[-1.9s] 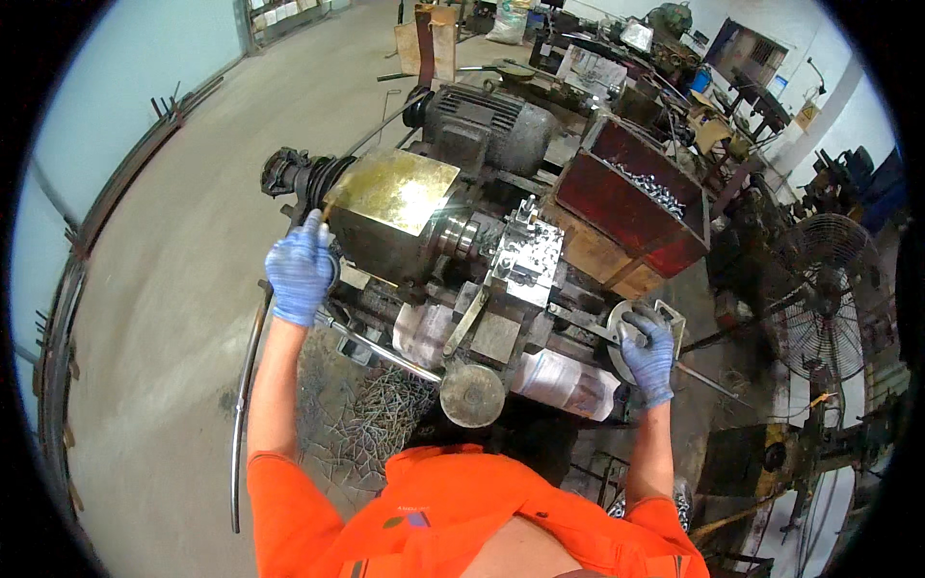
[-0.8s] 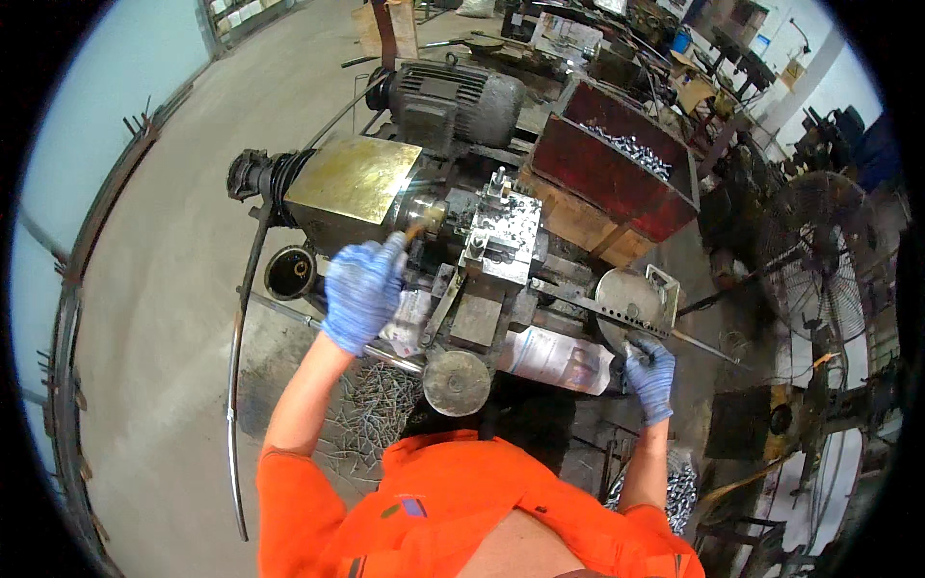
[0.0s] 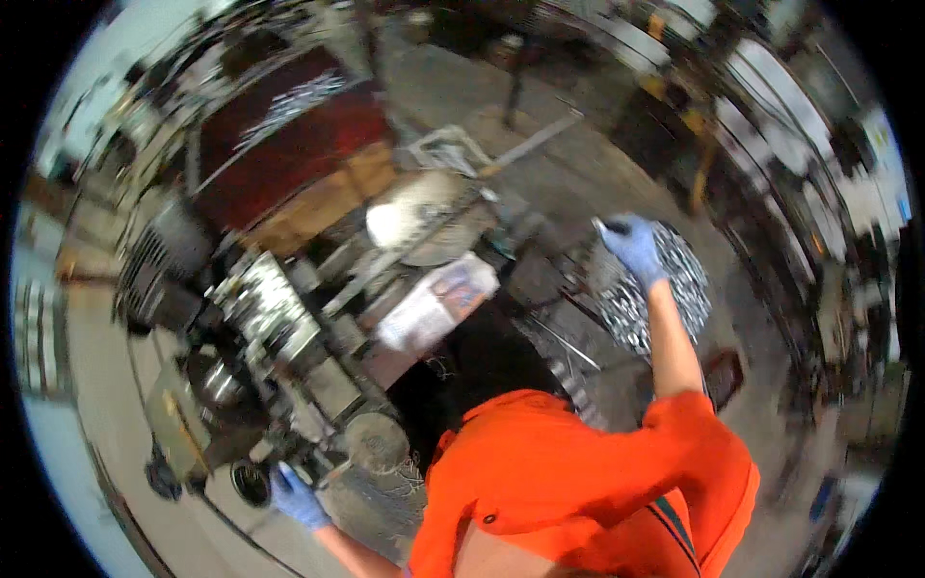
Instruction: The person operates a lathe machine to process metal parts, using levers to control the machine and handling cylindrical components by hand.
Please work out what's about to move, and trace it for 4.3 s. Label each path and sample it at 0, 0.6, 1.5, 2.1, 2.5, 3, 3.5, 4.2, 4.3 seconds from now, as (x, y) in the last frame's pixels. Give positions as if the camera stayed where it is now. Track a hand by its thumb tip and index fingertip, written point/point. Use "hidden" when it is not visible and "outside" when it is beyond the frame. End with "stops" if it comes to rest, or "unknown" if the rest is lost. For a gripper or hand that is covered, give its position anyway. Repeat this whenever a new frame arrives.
long bent clamping lever: (249, 538) (249, 538) (249, 538) (249, 538) (249, 538) (249, 538) (272, 566) outside outside
small cylindrical metal part: (613, 227) (634, 265) hidden hidden hidden hidden hidden hidden hidden
small cylindrical metal part: hidden hidden hidden (617, 247) (542, 224) (295, 318) (267, 325) (262, 336) (261, 335)
left hand: (283, 467)/(278, 463) (282, 457)/(287, 460) (282, 457)/(283, 459) (280, 459)/(278, 458) (286, 461)/(288, 463) (261, 565)/(255, 562) (303, 572)/(304, 569) outside outside
right hand: (597, 227)/(607, 226) (628, 267)/(639, 269) (609, 267)/(628, 260) (610, 253)/(613, 246) (572, 246)/(544, 240) (289, 378)/(271, 361) (257, 381)/(260, 358) (208, 371)/(231, 353) (208, 371)/(231, 354)

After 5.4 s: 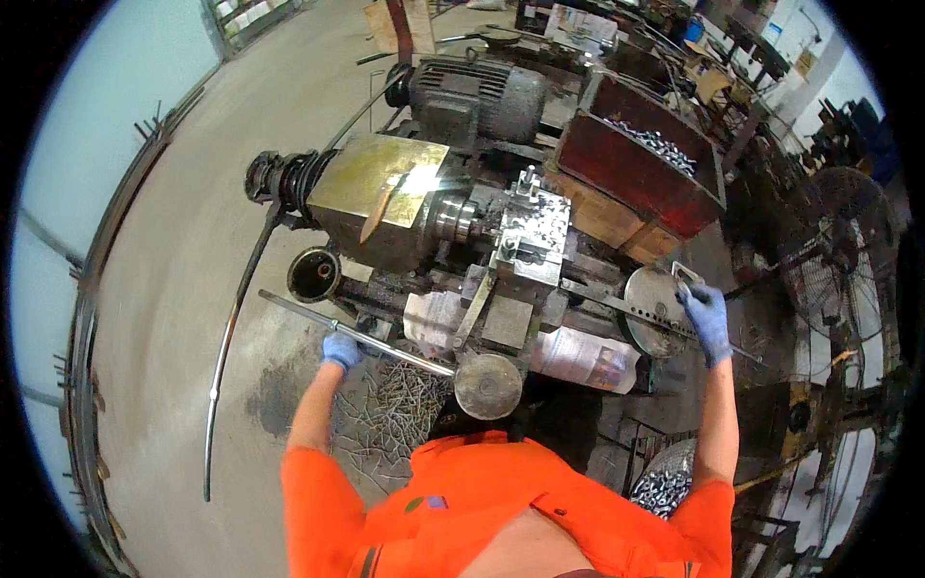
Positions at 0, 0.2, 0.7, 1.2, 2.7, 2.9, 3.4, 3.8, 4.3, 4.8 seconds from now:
steel feed lever with disc hub: (734, 350) (734, 347) (732, 348) (708, 403) (696, 415) stops
left hand: (357, 341)/(351, 339) (352, 329)/(347, 328) (296, 317)/(296, 316) (298, 292)/(304, 297) (303, 292)/(307, 293) stops
right hand: (680, 286)/(681, 295) (710, 311)/(710, 315) (717, 349)/(728, 341) (708, 410)/(718, 412) (700, 481)/(708, 483) (698, 481)/(708, 483) (698, 479)/(705, 485) (697, 482)/(706, 486) stops

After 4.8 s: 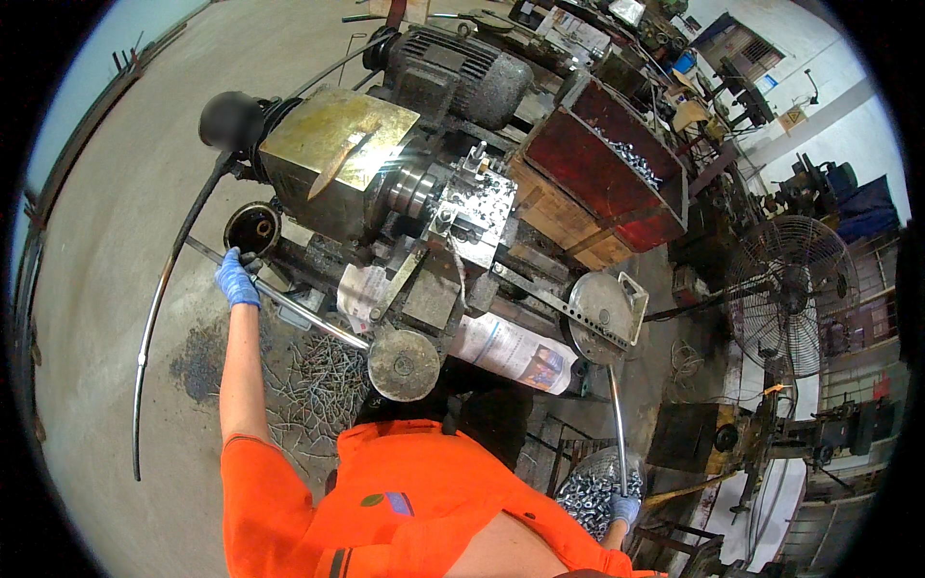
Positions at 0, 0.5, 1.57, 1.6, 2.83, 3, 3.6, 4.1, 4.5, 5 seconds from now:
steel feed lever with disc hub: (619, 429) (618, 430) (616, 431) (616, 431) (616, 445) (622, 435) (666, 353) stops
left hand: (235, 247)/(240, 248) (235, 247)/(240, 248) (234, 247)/(240, 247) (234, 247)/(240, 247) (235, 247)/(240, 247) (234, 248)/(241, 249) (242, 248)/(252, 257) (282, 296)/(277, 295) (290, 305)/(285, 302) (308, 305)/(298, 306)
right hand: (615, 494)/(625, 499) (614, 495)/(628, 499) (609, 495)/(622, 502) (609, 496)/(621, 503) (607, 447)/(620, 447) (615, 436)/(629, 432) (640, 351)/(666, 341) (487, 337)/(493, 314) (544, 377)/(562, 366) (527, 475)/(531, 477)

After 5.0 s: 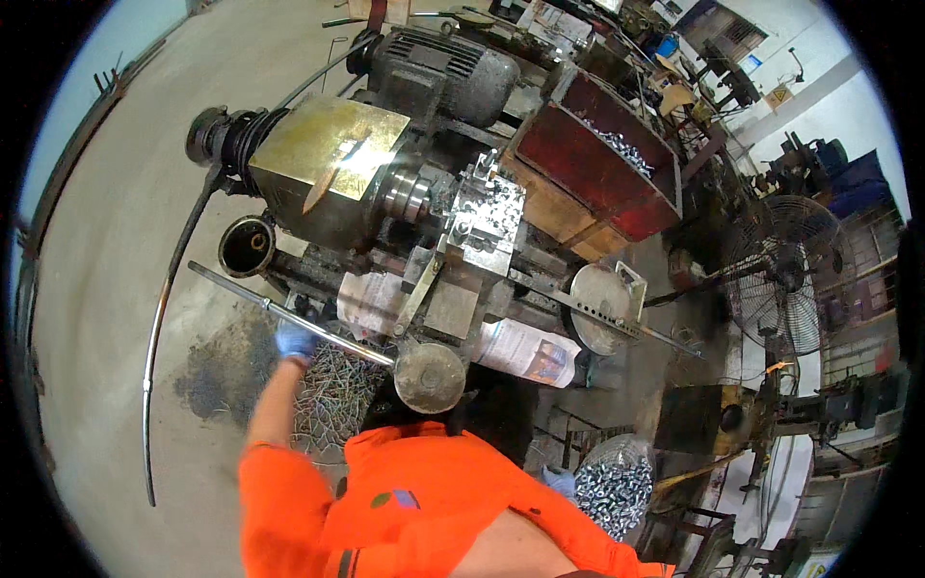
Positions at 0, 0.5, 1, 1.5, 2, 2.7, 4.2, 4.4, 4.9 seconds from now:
small wooden-handled brush: (328, 176) (328, 176) (328, 176) (328, 176) (328, 176) (328, 176) (412, 215) (425, 223) (334, 156)
long bent clamping lever: (159, 321) (159, 321) (159, 321) (157, 323) (159, 318) (180, 324) (205, 324) stops
small cylindrical metal part: (431, 207) (431, 207) (431, 207) (431, 207) (431, 207) (421, 206) (602, 341) (606, 349) (617, 387)
left hand: (311, 319)/(301, 321) (300, 327)/(293, 324) (257, 326)/(249, 320) (149, 317)/(140, 309) (136, 332)/(135, 335) (172, 336)/(180, 358) (410, 238)/(409, 220) (414, 255)/(415, 238) (327, 194)/(319, 170)
right hand: (543, 466)/(547, 468) (544, 465)/(547, 469) (593, 405)/(597, 409) (599, 305)/(604, 302) (570, 249)/(577, 242) (404, 229)/(429, 211) (594, 338)/(601, 326) (597, 344)/(605, 333) (613, 382)/(621, 379)

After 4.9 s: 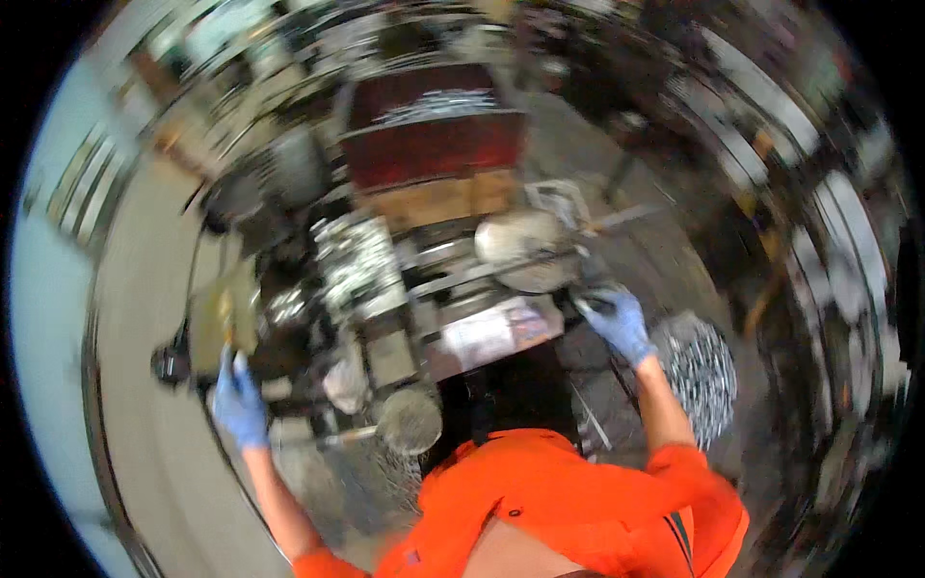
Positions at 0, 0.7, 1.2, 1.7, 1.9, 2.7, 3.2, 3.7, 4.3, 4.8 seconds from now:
long bent clamping lever: (231, 474) (231, 474) (231, 474) (231, 474) (231, 474) (247, 510) (251, 512) (222, 516) (233, 525) (233, 525)
small cylindrical metal part: hidden hidden hidden (667, 323) (613, 318) (315, 307) stops
left hand: (239, 362)/(226, 349) (293, 408)/(298, 418) (292, 410)/(297, 425) (297, 411)/(298, 420) (301, 409)/(300, 417) (264, 522)/(266, 522) (275, 529)/(269, 530) (240, 546)/(232, 544) (288, 464)/(287, 462) (312, 446)/(308, 444)
right hand: (581, 306)/(589, 295) (682, 346)/(696, 348) (675, 348)/(685, 342) (669, 322)/(665, 324) (634, 315)/(614, 317) (314, 333)/(329, 307) (272, 302)/(301, 299) (292, 302)/(307, 294) (376, 261)/(382, 253) (584, 226)/(589, 220)

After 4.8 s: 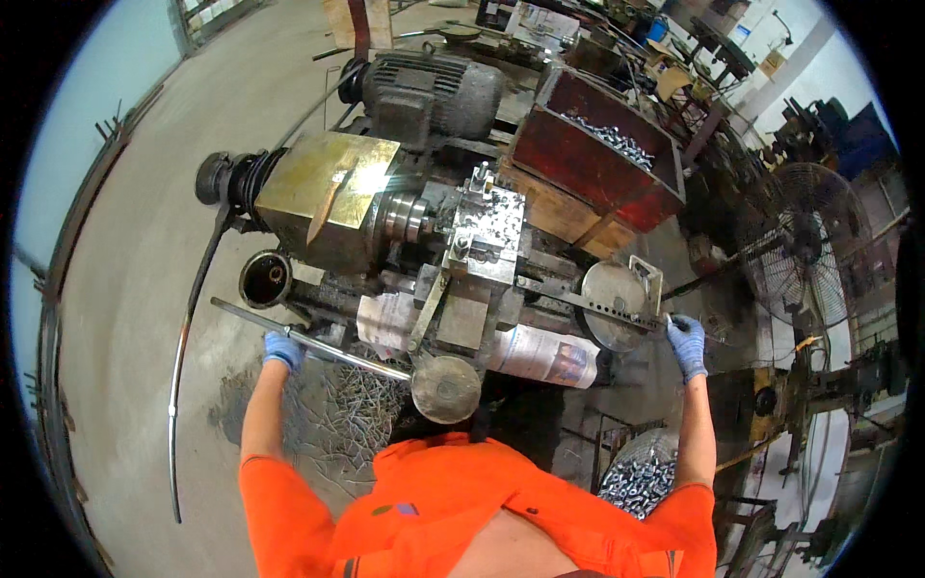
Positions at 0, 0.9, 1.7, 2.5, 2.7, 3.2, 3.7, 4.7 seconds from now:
steel feed lever with disc hub: (698, 328) (664, 398) (662, 409) stops
left hand: (305, 339)/(300, 334) (255, 297)/(260, 300) stops
right hand: (665, 322)/(670, 321) (674, 441)/(681, 444) (669, 468)/(677, 472) (668, 469)/(674, 475) (667, 472)/(675, 474) (665, 472)/(676, 475) (663, 475)/(672, 478) (658, 477)/(672, 480)

